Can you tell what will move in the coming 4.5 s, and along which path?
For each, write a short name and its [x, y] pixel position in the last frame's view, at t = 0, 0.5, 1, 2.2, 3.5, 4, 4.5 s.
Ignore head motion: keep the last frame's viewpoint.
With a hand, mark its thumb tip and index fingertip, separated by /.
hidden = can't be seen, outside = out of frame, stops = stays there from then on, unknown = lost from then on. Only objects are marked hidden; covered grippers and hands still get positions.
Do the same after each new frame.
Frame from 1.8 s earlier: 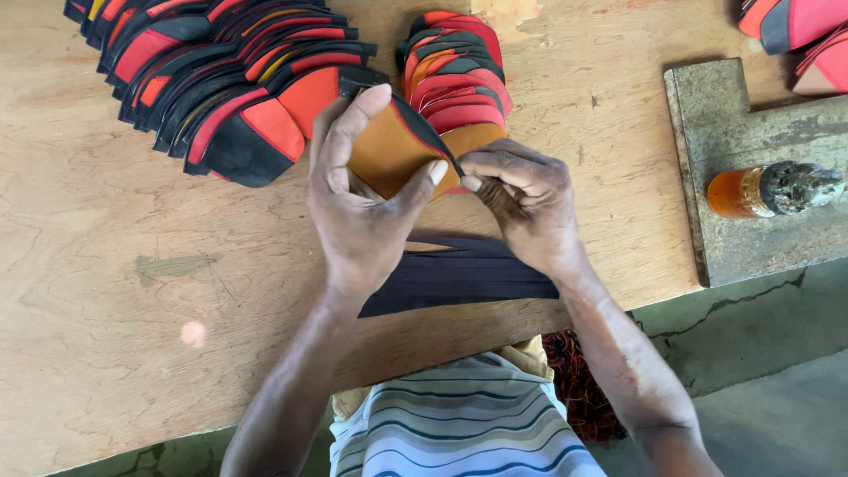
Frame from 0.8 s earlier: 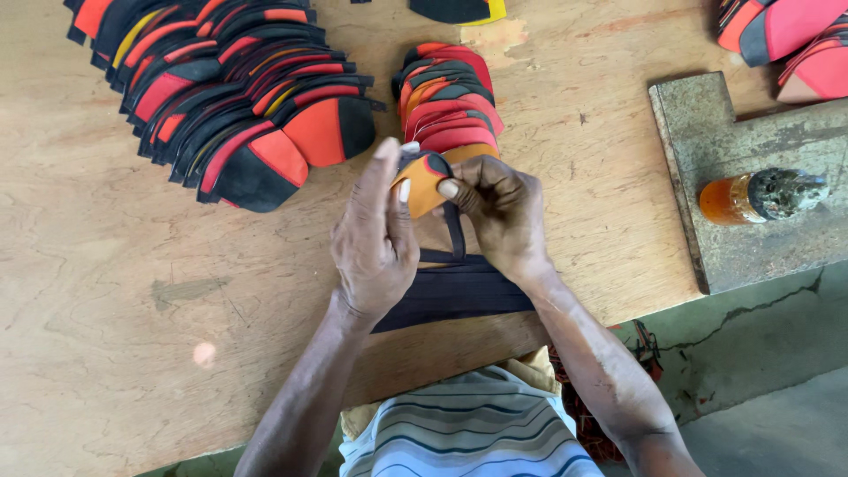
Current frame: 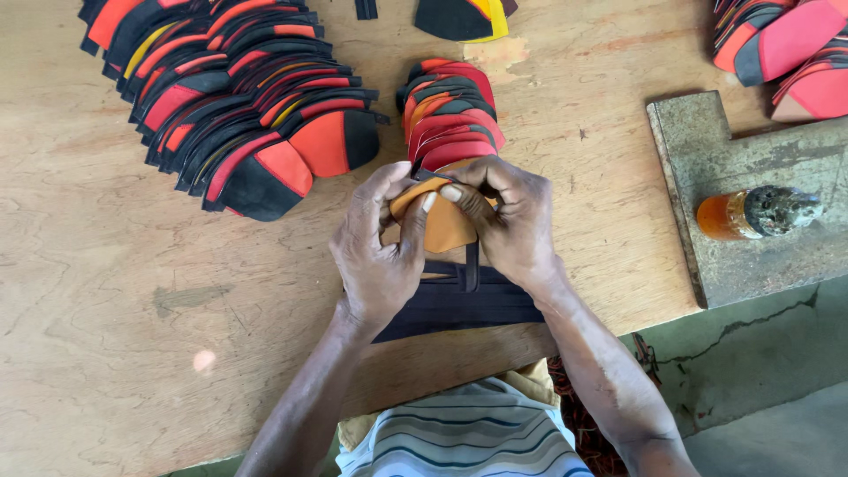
tan leather piece with black curved trim: [441, 216] [440, 210] [440, 214] [419, 190] [436, 242] [444, 266] [442, 272]
tan leather piece with black corner: [464, 167] hidden hidden [476, 179] [548, 229] [501, 261] [498, 264]
black binding strip: [464, 192] [462, 181] [438, 184] [418, 136] [456, 198] [469, 230] [467, 236]
left hand: [424, 197]/[400, 164] [425, 195]/[416, 166] [430, 191]/[426, 176] [396, 169]/[395, 158] [441, 208]/[439, 201] [456, 239]/[456, 230] [453, 246]/[458, 234]
right hand: [444, 188]/[452, 175] [443, 183]/[446, 171] [448, 190]/[454, 178] [488, 201]/[483, 156] [544, 219]/[549, 192] [479, 247]/[473, 234] [478, 252]/[470, 239]

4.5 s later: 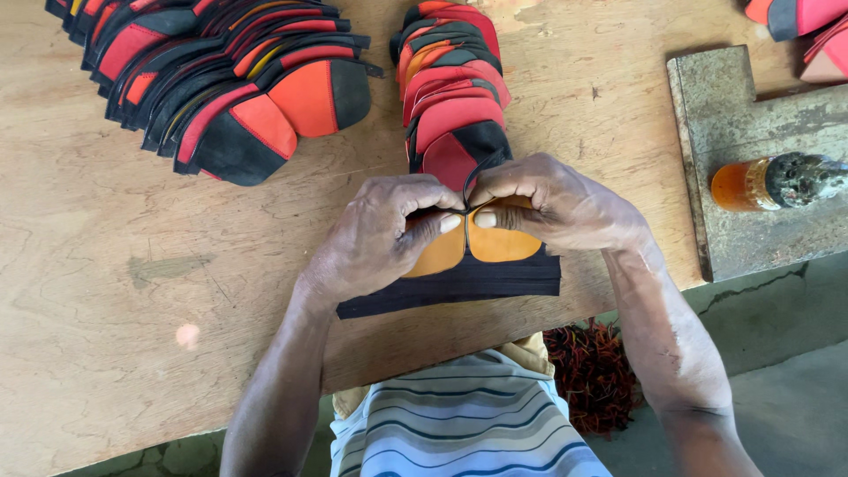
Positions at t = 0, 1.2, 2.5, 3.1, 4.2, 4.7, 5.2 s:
tan leather piece with black curved trim: [441, 246] [429, 223] [426, 234] [425, 230] [409, 121] [381, 126] [380, 133]
tan leather piece with black corner: [502, 240] [484, 239] [497, 251] [493, 242] [475, 192] [445, 201] [430, 207]
black binding strip: [469, 208] [459, 200] [466, 210] [467, 208] [481, 127] [454, 139] [445, 150]
left hand: [454, 218]/[459, 205] [449, 209]/[446, 198] [466, 226]/[449, 216] [462, 219]/[449, 212] [448, 198]/[334, 75] [440, 176]/[445, 142] [435, 170]/[436, 146]
right hand: [480, 226]/[471, 211] [467, 229]/[462, 202] [478, 207]/[476, 203] [482, 207]/[478, 201] [492, 159]/[498, 149] [472, 189]/[473, 150] [470, 177]/[462, 164]

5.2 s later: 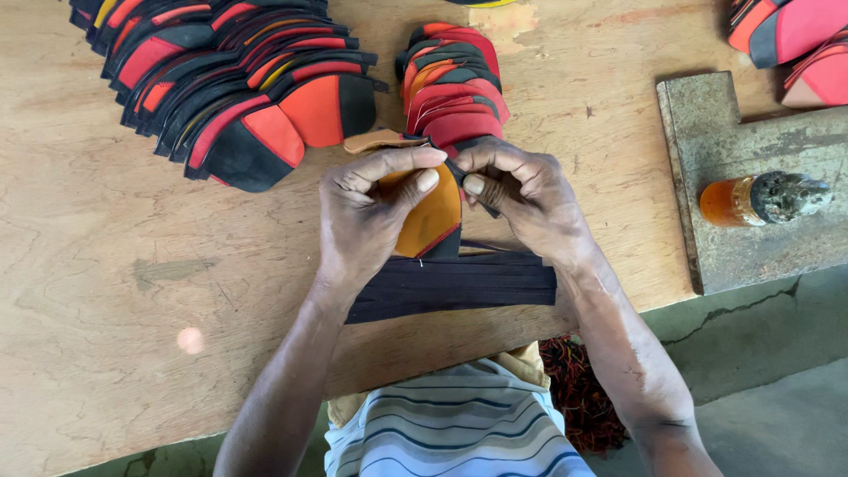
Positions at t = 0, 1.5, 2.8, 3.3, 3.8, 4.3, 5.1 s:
tan leather piece with black curved trim: [382, 140] [321, 113] [310, 110] [303, 170] [325, 168] [346, 167] [428, 177]
tan leather piece with black corner: [429, 212] [399, 164] [394, 156] [422, 170] [424, 163] [427, 176] [485, 195]
black binding strip: [444, 158] [402, 113] [392, 103] [400, 143] [406, 143] [415, 147] [459, 158]
left hand: [435, 176]/[435, 154] [428, 170]/[391, 108] [434, 177]/[379, 104] [427, 178]/[405, 139] [392, 192]/[418, 152] [416, 203]/[431, 181] [469, 267]/[478, 240]
right hand: [468, 184]/[460, 171] [459, 199]/[459, 175] [459, 191]/[459, 177] [447, 202]/[442, 187] [489, 168]/[462, 162] [445, 180]/[450, 161] [481, 174]/[479, 157]

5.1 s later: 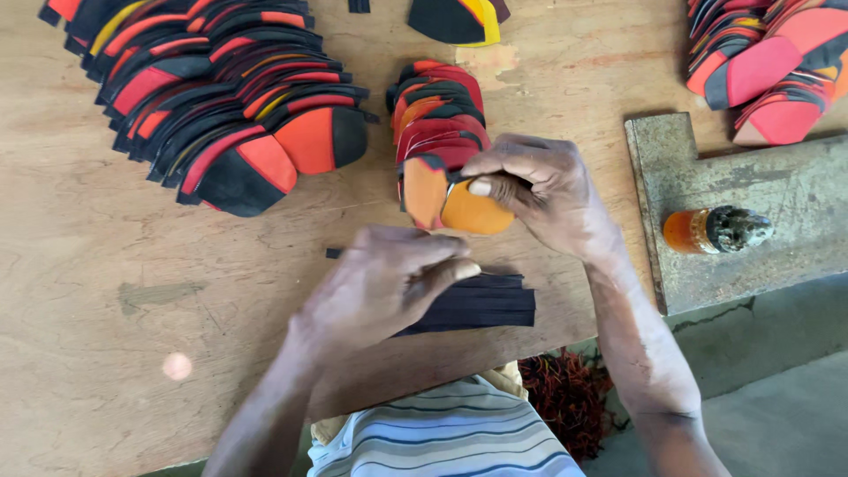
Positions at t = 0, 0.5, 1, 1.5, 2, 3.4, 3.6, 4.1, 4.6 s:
tan leather piece with black curved trim: [424, 192] [423, 256] [422, 257] [424, 229] hidden hidden [267, 253] [246, 179] [255, 179]
tan leather piece with black corner: [477, 209] [482, 243] [477, 258] [464, 248] [454, 240] [421, 223] [402, 220] [330, 140] [331, 141]
black binding strip: [453, 175] [451, 222] [442, 239] [443, 217] hidden [413, 202] [387, 196] [282, 130] [282, 134]
black binding strip: [440, 253] [440, 253] [440, 253] [440, 253] [440, 253] [440, 253] [440, 253] [440, 253] [396, 235]
left hand: [461, 276]/[470, 251] [439, 233]/[441, 217] [429, 244]/[440, 236] [433, 229]/[439, 212] [421, 234]/[448, 207] [378, 221]/[397, 202] [359, 213]/[370, 195] [315, 201]/[324, 171] [346, 210]/[351, 170]
right hand: [473, 190]/[472, 174] [458, 237]/[459, 220] [453, 248]/[450, 230] [450, 231]/[453, 216] [455, 222]/[463, 205] [438, 207]/[467, 215] [416, 203]/[440, 198] [358, 137]/[356, 103] [416, 238]/[406, 226]

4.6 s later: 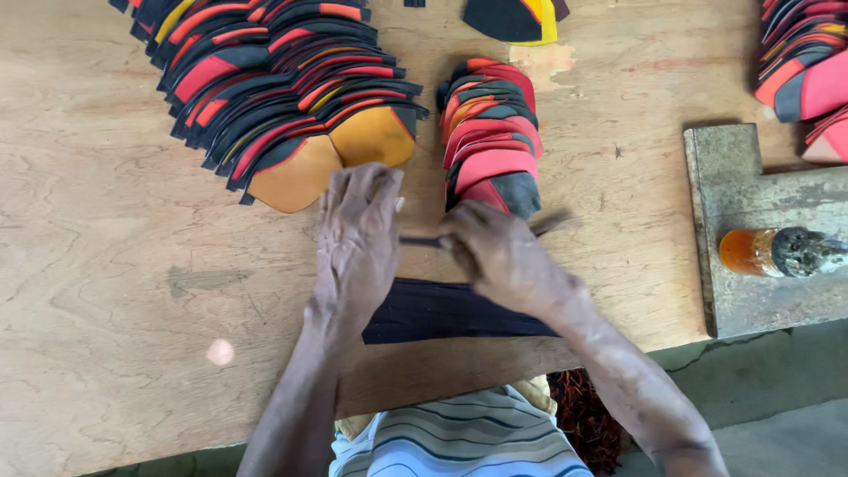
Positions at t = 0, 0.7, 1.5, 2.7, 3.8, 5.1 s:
black binding strip: [444, 242] [596, 196] [523, 220] [598, 180] [522, 216] [521, 230]
red leather piece with black corner: [498, 195] [514, 218] [506, 267] [562, 292] stops
red leather piece with black curved trim: [494, 163] [494, 163] [494, 163] [536, 195] [490, 259] [477, 256]
left hand: [389, 210]/[398, 170] [489, 223]/[480, 210] [480, 231]/[478, 197] [488, 207]/[511, 174] [481, 220]/[482, 197] [470, 213]/[472, 200]
right hand: [457, 243]/[449, 230] [584, 177]/[583, 174] [509, 219]/[505, 214] [575, 174]/[573, 174] [503, 213]/[501, 216] [500, 224]/[495, 213]

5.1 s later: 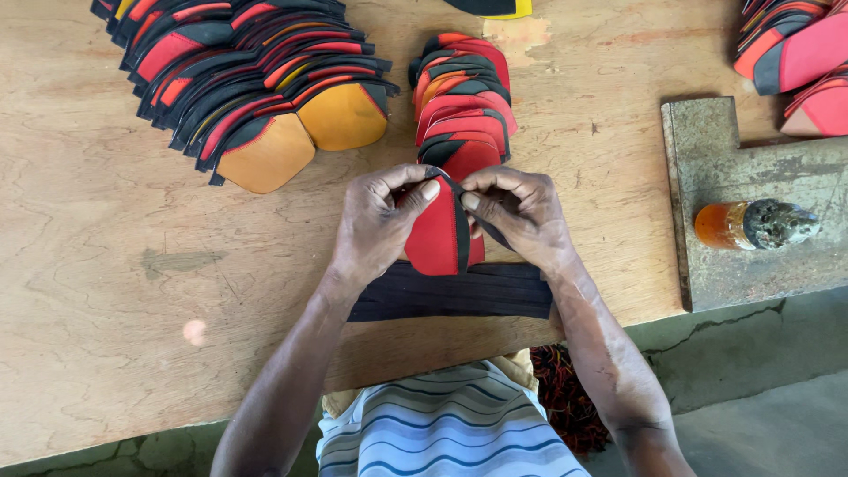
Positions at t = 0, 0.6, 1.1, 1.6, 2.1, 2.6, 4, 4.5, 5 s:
black binding strip: [464, 197] [462, 200] [479, 209] [482, 209] [473, 196] [456, 179] [441, 165] [456, 184] [465, 177]
red leather piece with black curved trim: [435, 229] [435, 227] [449, 218] [444, 214] [431, 205] [412, 184] [404, 173] [423, 182] [433, 189]
left hand: [437, 189]/[440, 177] [437, 183]/[429, 181] [451, 213]/[449, 196] [454, 201]/[454, 178] [441, 184]/[436, 162] [436, 179]/[413, 137] [449, 194]/[403, 124] [443, 182]/[421, 147] [426, 185]/[396, 148]

